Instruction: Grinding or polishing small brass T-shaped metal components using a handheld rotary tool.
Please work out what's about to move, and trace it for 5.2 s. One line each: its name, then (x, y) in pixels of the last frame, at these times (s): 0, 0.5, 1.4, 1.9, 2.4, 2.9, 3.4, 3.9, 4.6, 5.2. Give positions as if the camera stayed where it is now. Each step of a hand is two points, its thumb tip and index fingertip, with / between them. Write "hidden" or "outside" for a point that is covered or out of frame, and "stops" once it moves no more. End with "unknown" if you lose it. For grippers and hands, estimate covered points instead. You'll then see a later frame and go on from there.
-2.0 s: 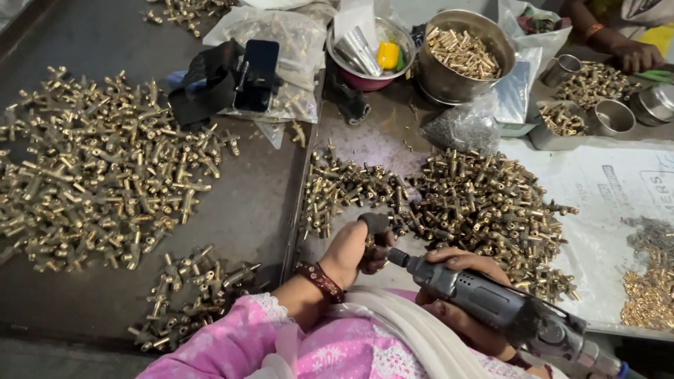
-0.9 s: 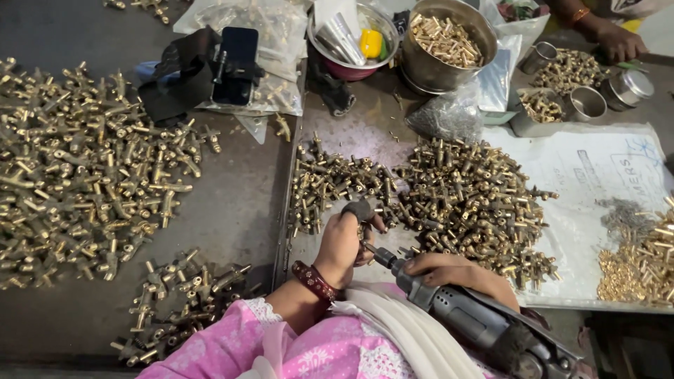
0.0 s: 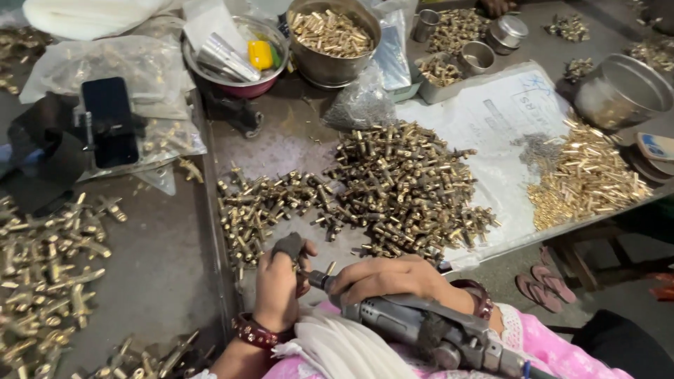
grey handheld rotary grinder: (413, 324) (398, 302) (428, 281) (417, 288) (400, 327) (404, 325) (403, 304) (406, 307) (427, 288) (418, 288)
brass T-shaped fitting: hidden hidden (310, 264) (293, 265) (297, 272) (296, 278) hidden hidden hidden hidden
brass T-shaped fitting: hidden hidden hidden hidden hidden hidden hidden hidden (245, 224) (288, 276)
left hand: (288, 242)/(309, 252) (168, 249)/(161, 232) (301, 243)/(315, 257) (279, 242)/(300, 256) (295, 250)/(313, 265) (298, 252)/(314, 272) (182, 238)/(176, 233) (273, 257)/(269, 249) (239, 222)/(251, 211) (291, 248)/(312, 260)
right hand: (375, 315)/(350, 301) (362, 316)/(348, 281) (382, 300)/(379, 258) (373, 309)/(367, 271) (374, 323)/(354, 308) (373, 322)/(357, 309) (411, 338)/(364, 286) (415, 341)/(364, 290) (381, 307)/(380, 266) (375, 310)/(369, 264)

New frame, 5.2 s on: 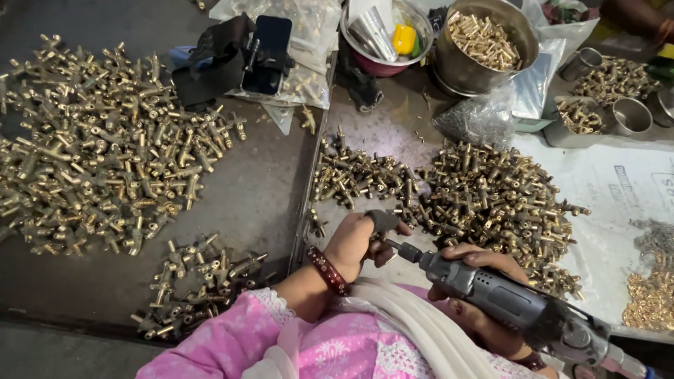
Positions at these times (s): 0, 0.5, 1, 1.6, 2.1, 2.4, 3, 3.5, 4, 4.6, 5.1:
grey handheld rotary grinder: (511, 303) (517, 305) (512, 316) (518, 307) (499, 310) (498, 319) (506, 309) (501, 307) (503, 301) (504, 282) (495, 295)
brass T-shaped fitting: (377, 238) (379, 234) (382, 236) (384, 245) (234, 156) stops
left hand: (388, 216)/(402, 235) (383, 206)/(403, 232) (385, 211)/(405, 234) (390, 220)/(406, 239) (339, 215)/(340, 212) (331, 225)/(331, 224) (372, 225)/(381, 231) (368, 224)/(374, 238) (374, 213)/(390, 244) (380, 228)/(401, 239) (297, 166)/(293, 148)
right hand: (453, 304)/(467, 260) (462, 313)/(474, 266) (458, 318)/(471, 276) (461, 312)/(474, 268) (448, 309)/(457, 272) (457, 309)/(466, 273) (448, 309)/(463, 268) (451, 310)/(463, 269) (453, 310)/(460, 264) (473, 294)/(469, 253) (452, 303)/(457, 262)

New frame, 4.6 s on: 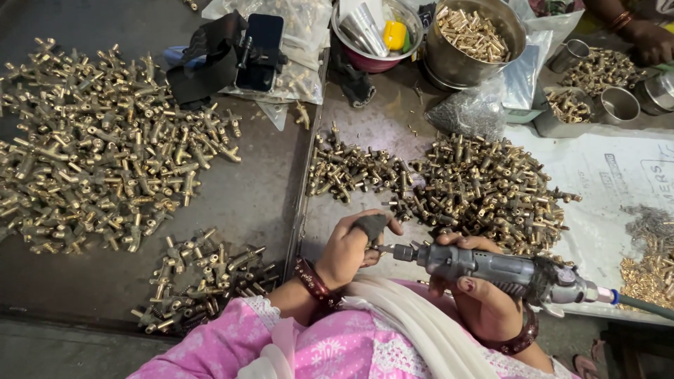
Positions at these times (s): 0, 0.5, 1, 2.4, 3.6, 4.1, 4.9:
grey handheld rotary grinder: (497, 272) (489, 284) (496, 295) (475, 251) (486, 293) (471, 291) (475, 295)
brass T-shaped fitting: hidden hidden hidden (337, 208) (379, 221) (380, 228) (381, 232)
left hand: (375, 222)/(396, 232) (291, 163)/(287, 145) (341, 186)/(339, 183) (338, 185)/(343, 205) (384, 199)/(396, 217) (390, 212)/(400, 235) (392, 218)/(400, 240)
right hand: (467, 284)/(462, 244) (447, 294)/(451, 253) (449, 302)/(454, 263) (431, 259)/(438, 224) (469, 285)/(451, 262) (462, 290)/(436, 270) (457, 294)/(434, 283)

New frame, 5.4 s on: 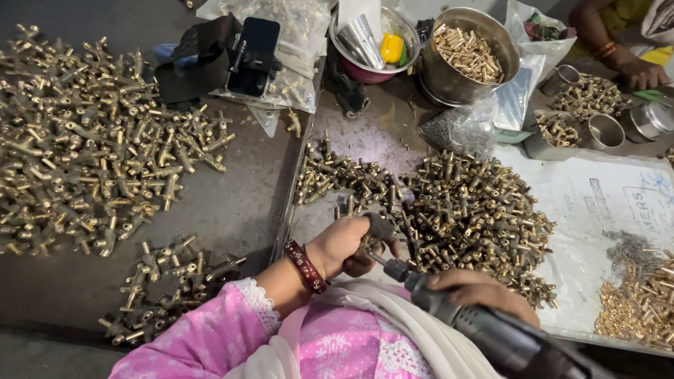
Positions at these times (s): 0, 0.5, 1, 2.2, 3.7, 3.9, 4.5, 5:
grey handheld rotary grinder: (487, 328) (506, 303) (500, 274) (505, 290) (495, 330) (496, 333) (490, 327) (470, 322)
brass T-shaped fitting: (372, 246) (371, 240) (371, 251) (377, 257) (376, 247) (378, 249) (362, 228) hidden
left hand: (379, 226)/(392, 246) (375, 213)/(389, 235) (375, 233)/(399, 239) (385, 234)/(407, 242) (384, 220)/(400, 241) (387, 224)/(401, 246) (354, 222)/(362, 238) (349, 205)/(355, 204)
right hand: (477, 333)/(454, 300) (474, 317)/(478, 267) (494, 279)/(478, 243) (487, 300)/(476, 258) (495, 354)/(468, 296) (497, 349)/(468, 299) (505, 372)/(455, 293) (444, 315)/(427, 291)

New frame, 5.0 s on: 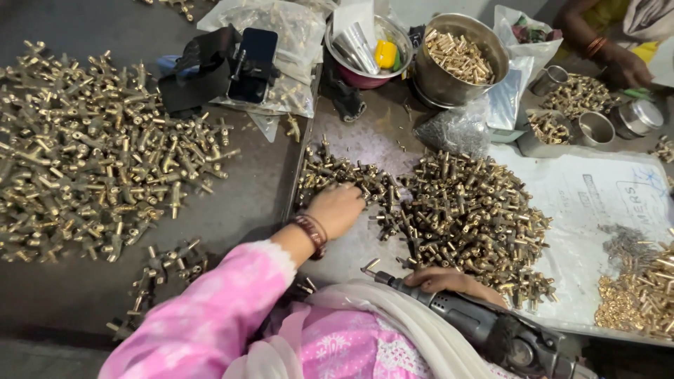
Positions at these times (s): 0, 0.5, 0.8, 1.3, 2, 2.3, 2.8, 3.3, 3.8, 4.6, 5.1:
grey handheld rotary grinder: (472, 319) (471, 319) (473, 320) (486, 319) (502, 315) (497, 324) (487, 346) (485, 335) (477, 341) (503, 318) (499, 322)
brass T-shaped fitting: hidden hidden (331, 201) (356, 253) (368, 246) (367, 251) (368, 259) (348, 240) hidden hidden hidden
left hand: (348, 211)/(353, 210) (353, 227)/(356, 222) (323, 208)/(333, 195) (361, 236)/(372, 243) (370, 215)/(390, 251) (371, 224)/(386, 250) (380, 240)/(396, 266) (345, 231)/(345, 247) (357, 217)/(363, 214) (369, 233)/(378, 239) (372, 225)/(383, 247)
right hand: (446, 313)/(428, 291) (454, 316)/(432, 287) (462, 328)/(435, 288) (458, 340)/(446, 285) (457, 322)/(464, 275) (452, 332)/(456, 287) (464, 336)/(445, 315) (478, 349)/(444, 303) (457, 331)/(440, 306) (458, 323)/(470, 278) (451, 323)/(460, 280)

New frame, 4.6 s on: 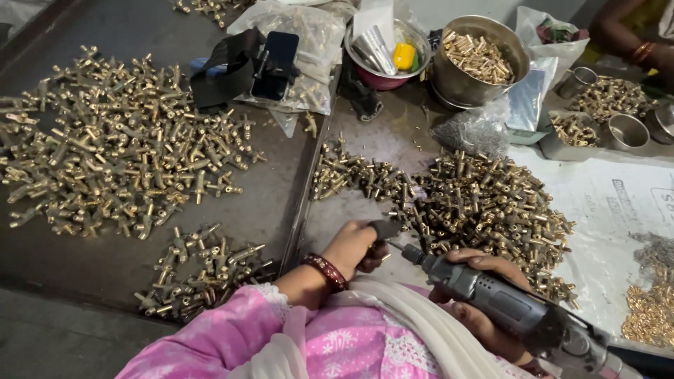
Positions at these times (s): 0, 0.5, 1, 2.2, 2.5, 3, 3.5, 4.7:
grey handheld rotary grinder: (503, 305) (499, 309) (488, 331) (487, 327) (483, 323) (423, 273) (496, 317) (491, 308)
brass T-shaped fitting: (380, 243) (380, 240) (380, 240) (362, 221) hidden hidden hidden hidden
small heap of brass fittings: (356, 175) (356, 175) (356, 175) (356, 175) (356, 175) (356, 175) (358, 175) (376, 208)
left hand: (379, 224)/(388, 230) (381, 214)/(391, 236) (383, 215)/(399, 240) (348, 215)/(353, 226) (306, 168)/(309, 146) (552, 368)/(602, 352) (377, 191)/(381, 163) (340, 210)/(331, 194)
right hand: (458, 309)/(472, 265) (452, 309)/(463, 267) (471, 324)/(456, 293) (475, 330)/(452, 295) (466, 327)/(449, 289) (478, 331)/(461, 296) (489, 317)/(465, 289) (484, 315)/(460, 279)

